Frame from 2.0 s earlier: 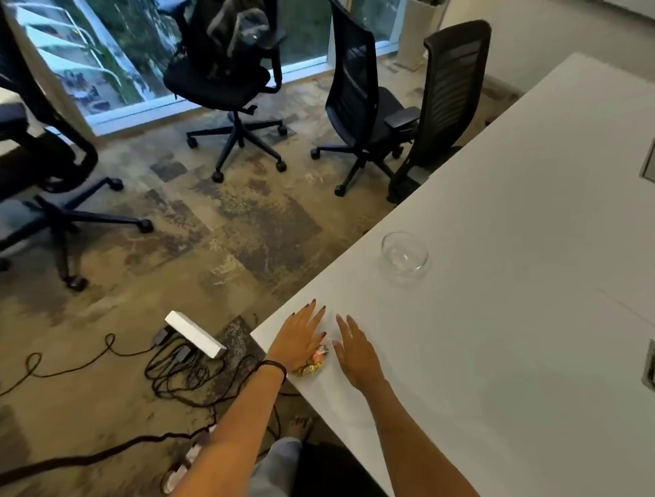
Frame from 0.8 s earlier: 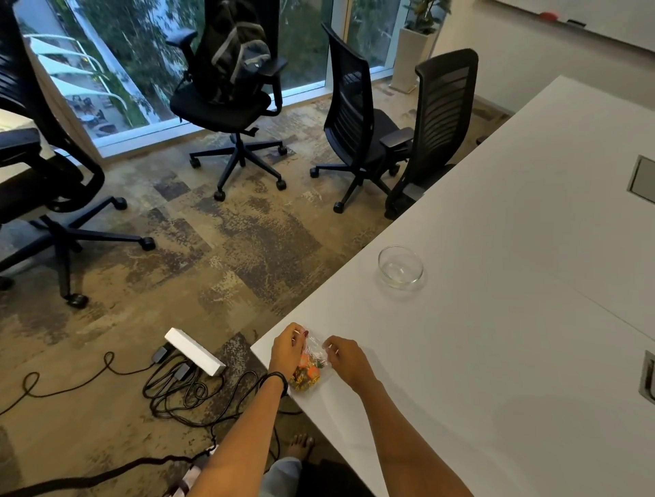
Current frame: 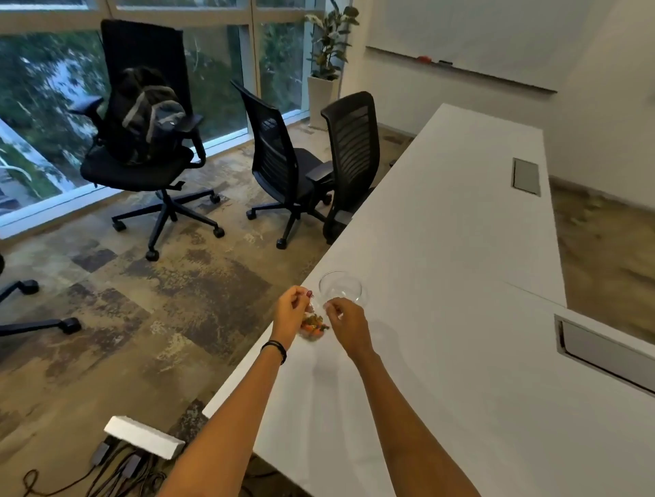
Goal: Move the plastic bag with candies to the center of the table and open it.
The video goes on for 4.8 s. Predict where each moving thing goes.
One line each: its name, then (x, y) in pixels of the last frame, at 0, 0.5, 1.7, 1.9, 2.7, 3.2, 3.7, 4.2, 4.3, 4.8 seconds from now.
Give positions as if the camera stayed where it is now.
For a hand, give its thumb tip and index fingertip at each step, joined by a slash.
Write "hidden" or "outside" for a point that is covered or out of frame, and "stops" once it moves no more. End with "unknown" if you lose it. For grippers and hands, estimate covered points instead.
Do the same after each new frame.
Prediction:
clear plastic bag: (313, 319) (383, 294) (450, 293) (450, 294) (439, 290) (437, 296) (443, 289) stops
gold and orange wrapped candies: (313, 326) (382, 300) (448, 304) (447, 304) (433, 300) stops
left hand: (304, 295)/(310, 297) (384, 267)/(388, 270) (459, 265)/(453, 276) (451, 264)/(450, 268) (437, 261)/(441, 253) (446, 265)/(446, 259) (442, 264)/(446, 259) (437, 267)/(439, 263) (435, 266)/(438, 264) (441, 270)/(442, 268)
right hand: (330, 305)/(326, 309) (398, 281)/(395, 286) (457, 275)/(456, 269) (456, 274)/(458, 270) (457, 279)/(465, 279) (448, 277)/(462, 273) (452, 278)/(468, 274) (450, 276)/(468, 278) (449, 276)/(469, 279) (451, 267)/(444, 281)

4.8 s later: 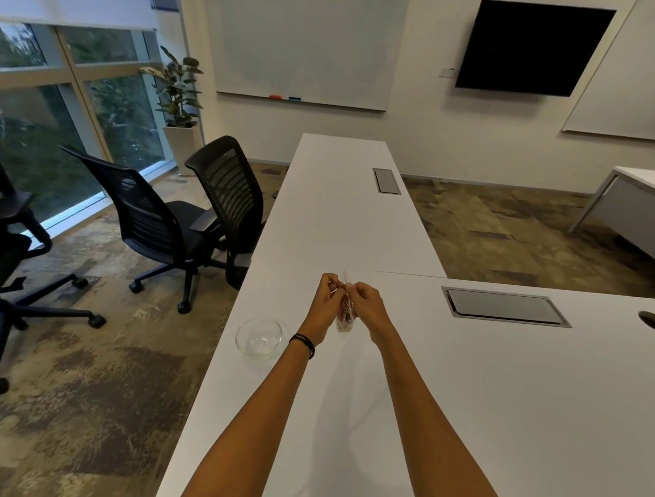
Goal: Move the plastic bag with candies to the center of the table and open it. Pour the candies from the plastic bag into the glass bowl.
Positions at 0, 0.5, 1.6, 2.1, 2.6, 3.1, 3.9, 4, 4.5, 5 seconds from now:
clear plastic bag: (346, 307) (349, 308) (347, 298) (345, 304) (343, 305) (333, 306) (277, 328) (272, 336) (269, 353) (268, 342)
gold and orange wrapped candies: (346, 318) (349, 319) (346, 308) (345, 314) (341, 315) (330, 315) (275, 335) (271, 342) (266, 347) (262, 343)
left hand: (340, 288)/(341, 286) (345, 283)/(347, 298) (335, 280)/(344, 291) (331, 278)/(327, 296) (330, 282)/(325, 293) (328, 280)/(325, 292) (257, 297)/(263, 304) (248, 310)/(257, 314) (252, 347)/(255, 347) (245, 328)/(248, 329)
right hand: (348, 283)/(346, 297) (353, 281)/(348, 294) (360, 279)/(355, 283) (360, 282)/(361, 295) (360, 290)/(369, 295) (355, 284)/(348, 283) (287, 322)/(277, 326) (281, 328)/(274, 335) (272, 339)/(274, 347) (268, 318)/(273, 322)

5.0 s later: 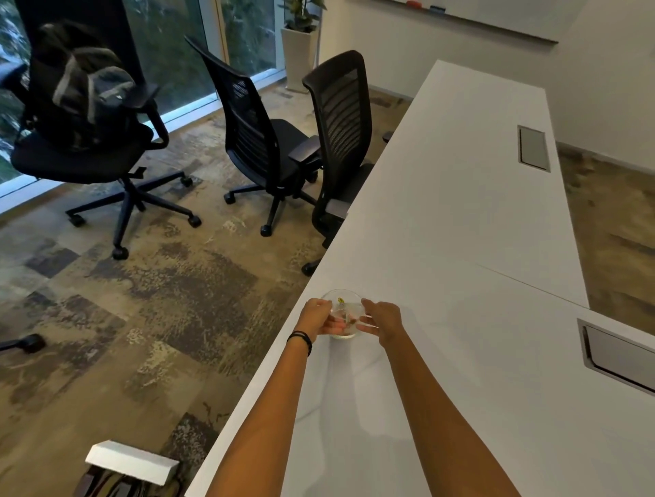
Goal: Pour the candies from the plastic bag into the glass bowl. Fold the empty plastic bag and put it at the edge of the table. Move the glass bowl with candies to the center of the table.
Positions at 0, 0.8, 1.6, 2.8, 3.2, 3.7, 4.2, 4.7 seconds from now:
clear plastic bag: (346, 316) (351, 315) (275, 463) (304, 461) (304, 461) (304, 461) hidden hidden
glass bowl: (342, 315) (342, 315) (342, 315) (342, 315) (343, 313) (346, 309) (377, 296) (456, 307)
gold and orange wrapped candies: (342, 324) (342, 324) (342, 324) (342, 324) (343, 320) (344, 316) (376, 304) (451, 315)
left hand: (331, 305)/(334, 307) (344, 331)/(344, 315) (247, 473)/(264, 473) (312, 320)/(313, 315) (319, 306)/(324, 303) (325, 298)/(328, 296) (354, 286)/(357, 282) (432, 294)/(431, 287)
right hand: (360, 303)/(364, 310) (360, 336)/(375, 337) outside (369, 349)/(369, 342) (365, 323)/(368, 316) (362, 319)/(359, 311) (398, 304)/(392, 299) (479, 313)/(470, 308)

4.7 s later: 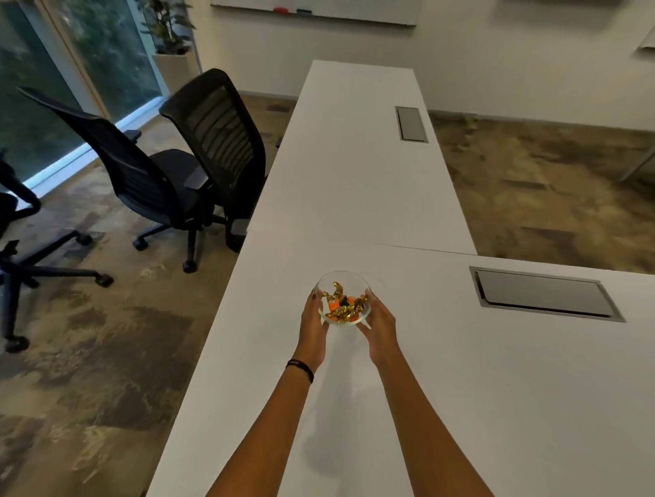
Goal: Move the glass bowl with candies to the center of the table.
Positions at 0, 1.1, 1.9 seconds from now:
glass bowl: (343, 298) (480, 334) (488, 346)
gold and orange wrapped candies: (344, 305) (479, 342) (488, 353)
left hand: (320, 292)/(323, 284) (460, 324)/(453, 316) (469, 334)/(465, 328)
right hand: (366, 296)/(363, 293) (503, 339)/(495, 334) (509, 353)/(501, 347)

